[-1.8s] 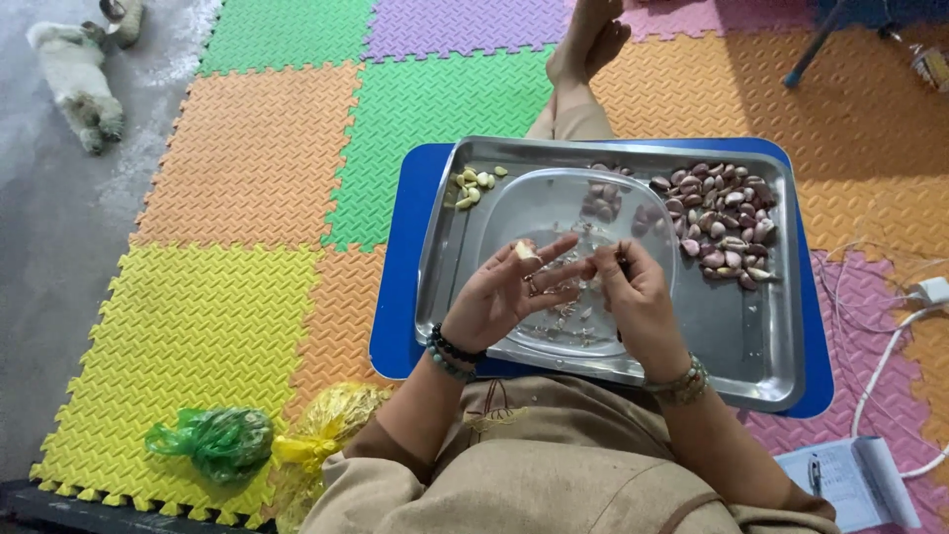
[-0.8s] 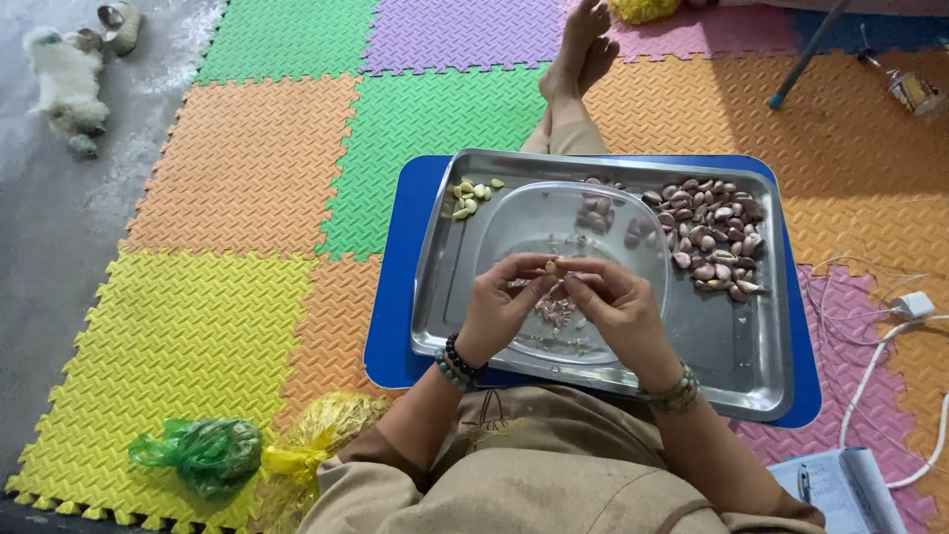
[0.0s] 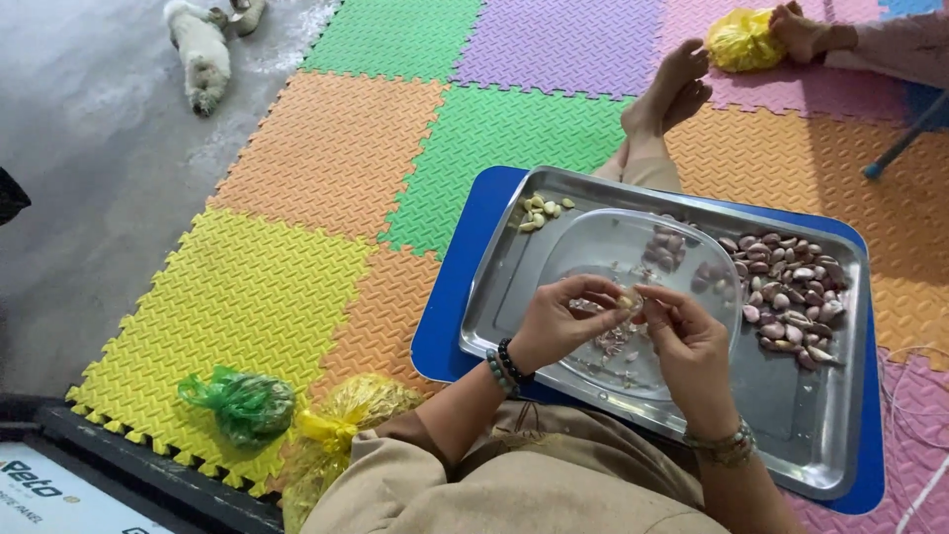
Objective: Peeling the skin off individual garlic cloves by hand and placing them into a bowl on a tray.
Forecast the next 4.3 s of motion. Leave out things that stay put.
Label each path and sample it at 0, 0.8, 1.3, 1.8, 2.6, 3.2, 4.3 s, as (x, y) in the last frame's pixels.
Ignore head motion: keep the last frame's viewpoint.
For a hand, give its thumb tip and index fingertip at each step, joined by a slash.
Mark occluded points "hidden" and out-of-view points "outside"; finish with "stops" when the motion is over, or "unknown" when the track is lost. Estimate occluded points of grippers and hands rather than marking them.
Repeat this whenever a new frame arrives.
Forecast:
pale garlic clove: (629, 301) (620, 300) (606, 285) (615, 295) (608, 294) (618, 295) (595, 272)
left hand: (626, 318)/(619, 292) (619, 314)/(617, 292) (604, 294)/(606, 276) (614, 305)/(612, 284) (617, 303)/(611, 284) (622, 306)/(618, 291) (599, 278)/(595, 264)
right hand: (649, 305)/(639, 290) (640, 317)/(632, 298) (666, 301)/(654, 286) (637, 317)/(639, 288) (629, 316)/(630, 306) (628, 319)/(623, 302) (645, 318)/(634, 303)

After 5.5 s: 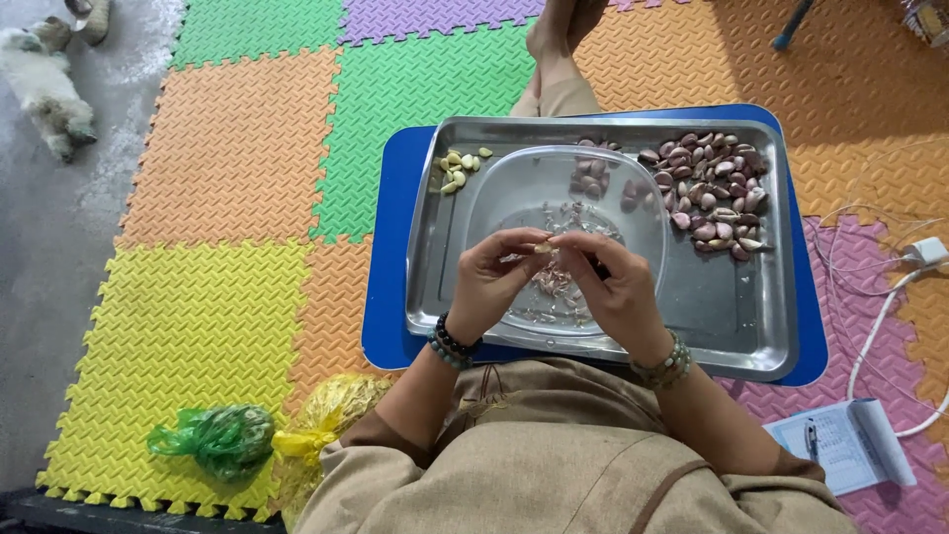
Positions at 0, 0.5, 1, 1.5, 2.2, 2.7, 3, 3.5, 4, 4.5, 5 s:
pale garlic clove: (543, 248) (520, 233) (518, 233) (528, 237) (442, 246) (485, 222) (541, 235) (551, 250) (545, 251) (542, 242) (546, 255)
small black-handled knife: (598, 267) (605, 299) (620, 274) (630, 271) (624, 276) (613, 279) hidden hidden hidden hidden hidden
left hand: (551, 257)/(546, 238) (515, 236)/(515, 222) (518, 237)/(516, 224) (531, 243)/(526, 227) (421, 240)/(446, 228) (473, 225)/(485, 207) (551, 243)/(543, 221) (559, 262)/(547, 243) (553, 262)/(542, 243) (549, 253)/(545, 232) (553, 262)/(550, 240)
right hand: (564, 253)/(553, 239) (590, 244)/(580, 227) (645, 202)/(642, 221) (659, 206)/(650, 207) (654, 218)/(649, 197) (623, 226)/(611, 204) (592, 251)/(584, 220) (577, 259)/(564, 240) (580, 254)/(566, 244) (577, 258)/(563, 239) (587, 241)/(575, 227)

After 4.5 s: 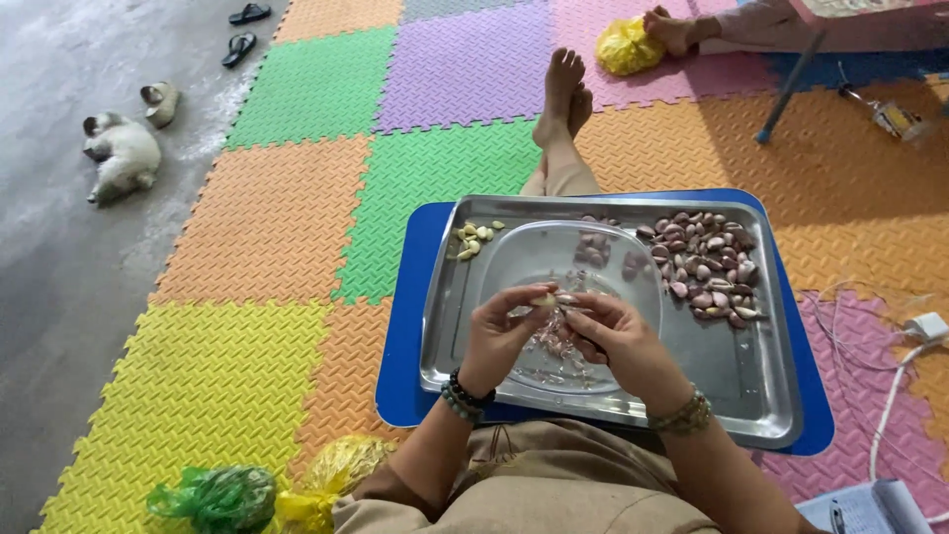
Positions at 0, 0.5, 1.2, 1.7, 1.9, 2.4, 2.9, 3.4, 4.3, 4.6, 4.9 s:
left hand: (551, 309)/(547, 291) (554, 318)/(551, 298) (561, 313)/(552, 296) (552, 308)/(549, 297) (552, 308)/(548, 293) (554, 311)/(552, 298) (552, 313)/(549, 298) (534, 296)/(535, 283) (544, 301)/(543, 275) stops
right hand: (576, 315)/(564, 297) (585, 300)/(574, 287) (573, 313)/(561, 292) (583, 305)/(573, 290) (572, 314)/(565, 291) (574, 312)/(565, 296) (578, 309)/(567, 296) (591, 298)/(580, 288) (574, 310)/(566, 288) (588, 300)/(578, 290) (575, 312)/(566, 291)

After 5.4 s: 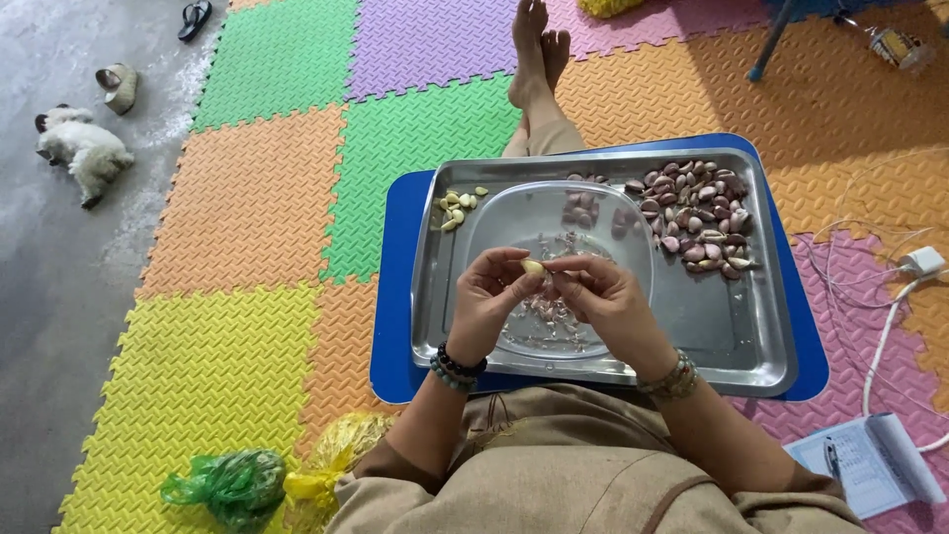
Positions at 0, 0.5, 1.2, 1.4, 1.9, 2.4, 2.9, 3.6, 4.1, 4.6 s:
pale garlic clove: (532, 267) (534, 273) (561, 308) (567, 317) (521, 262) (528, 269) (535, 276) (524, 267) stops
small black-handled knife: hidden hidden (592, 305) (587, 302) (584, 294) (581, 287) hidden hidden hidden (585, 288)
left hand: (535, 278)/(525, 255) (543, 286)/(525, 258) (580, 348)/(589, 321) (568, 334)/(572, 299) (518, 273)/(516, 241) (530, 280)/(524, 250) (537, 289)/(531, 258) (527, 278)/(522, 246) (529, 275)/(528, 254) (538, 278)/(535, 257)
right hand: (561, 278)/(549, 262) (564, 276)/(552, 264) (587, 252)/(577, 231) (581, 255)/(564, 239) (565, 274)/(543, 255) (550, 277)/(542, 260) (568, 261)/(562, 251) (554, 275)/(543, 255) stops

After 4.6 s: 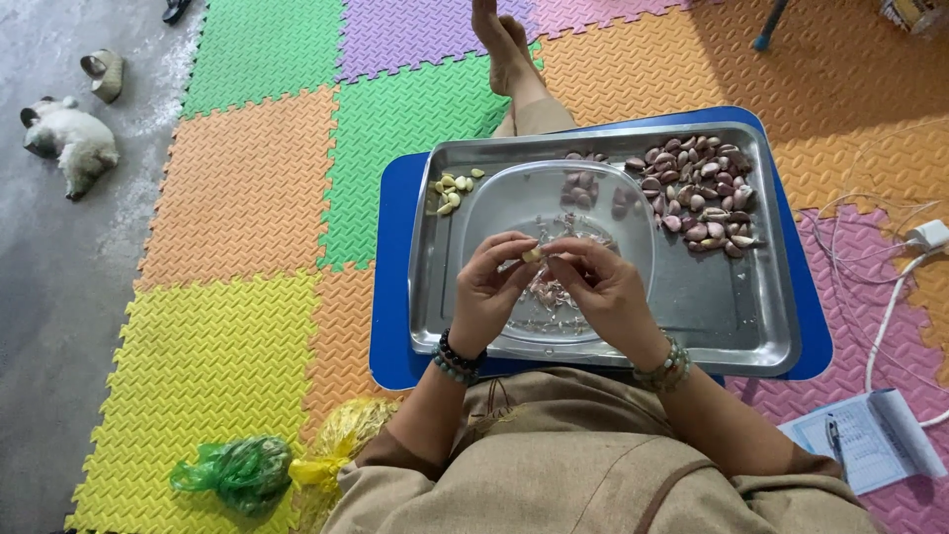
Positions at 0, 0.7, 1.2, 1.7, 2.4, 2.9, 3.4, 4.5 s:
right hand: (553, 265)/(544, 247) (561, 256)/(553, 247) (558, 263)/(557, 248) (552, 279)/(545, 260) (554, 268)/(544, 263) (549, 268)/(551, 253) (555, 268)/(546, 254) (567, 260)/(563, 248)

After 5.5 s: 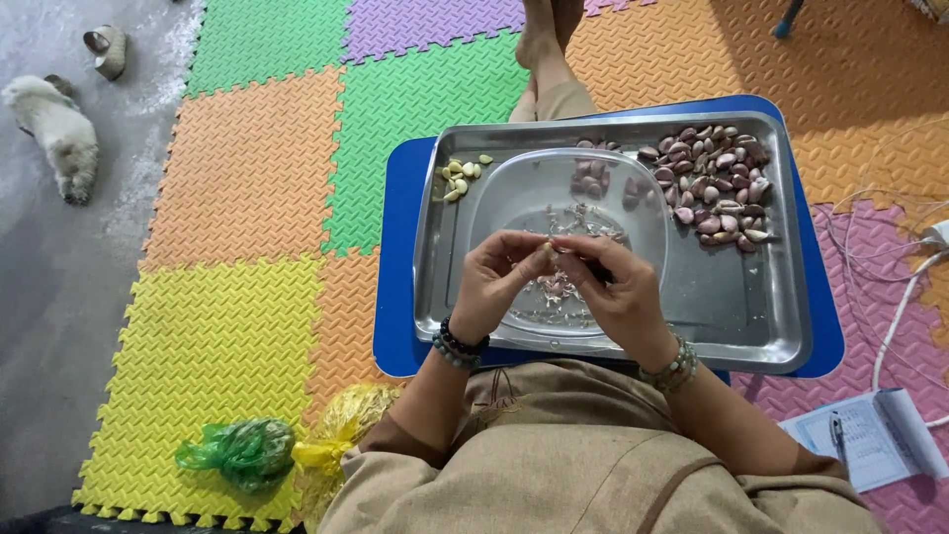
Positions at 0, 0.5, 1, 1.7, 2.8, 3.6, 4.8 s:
pale garlic clove: (549, 249) (551, 254) (552, 257) (451, 179) hidden hidden hidden
small black-handled knife: (598, 270) (598, 273) (599, 270) (658, 295) (809, 261) (756, 254) (598, 269)
purple unpeeled garlic clove: hidden hidden hidden hidden hidden (667, 239) (555, 262)
left hand: (542, 255)/(543, 238) (548, 261)/(544, 248) (551, 266)/(546, 251) (448, 184)/(448, 179) (468, 161)/(463, 156) (468, 227)/(500, 205) (559, 277)/(556, 257)
right hand: (566, 262)/(560, 240) (561, 263)/(556, 247) (563, 259)/(559, 247) (576, 282)/(553, 266) (735, 231)/(744, 224) (668, 253)/(671, 236) (553, 269)/(558, 259)

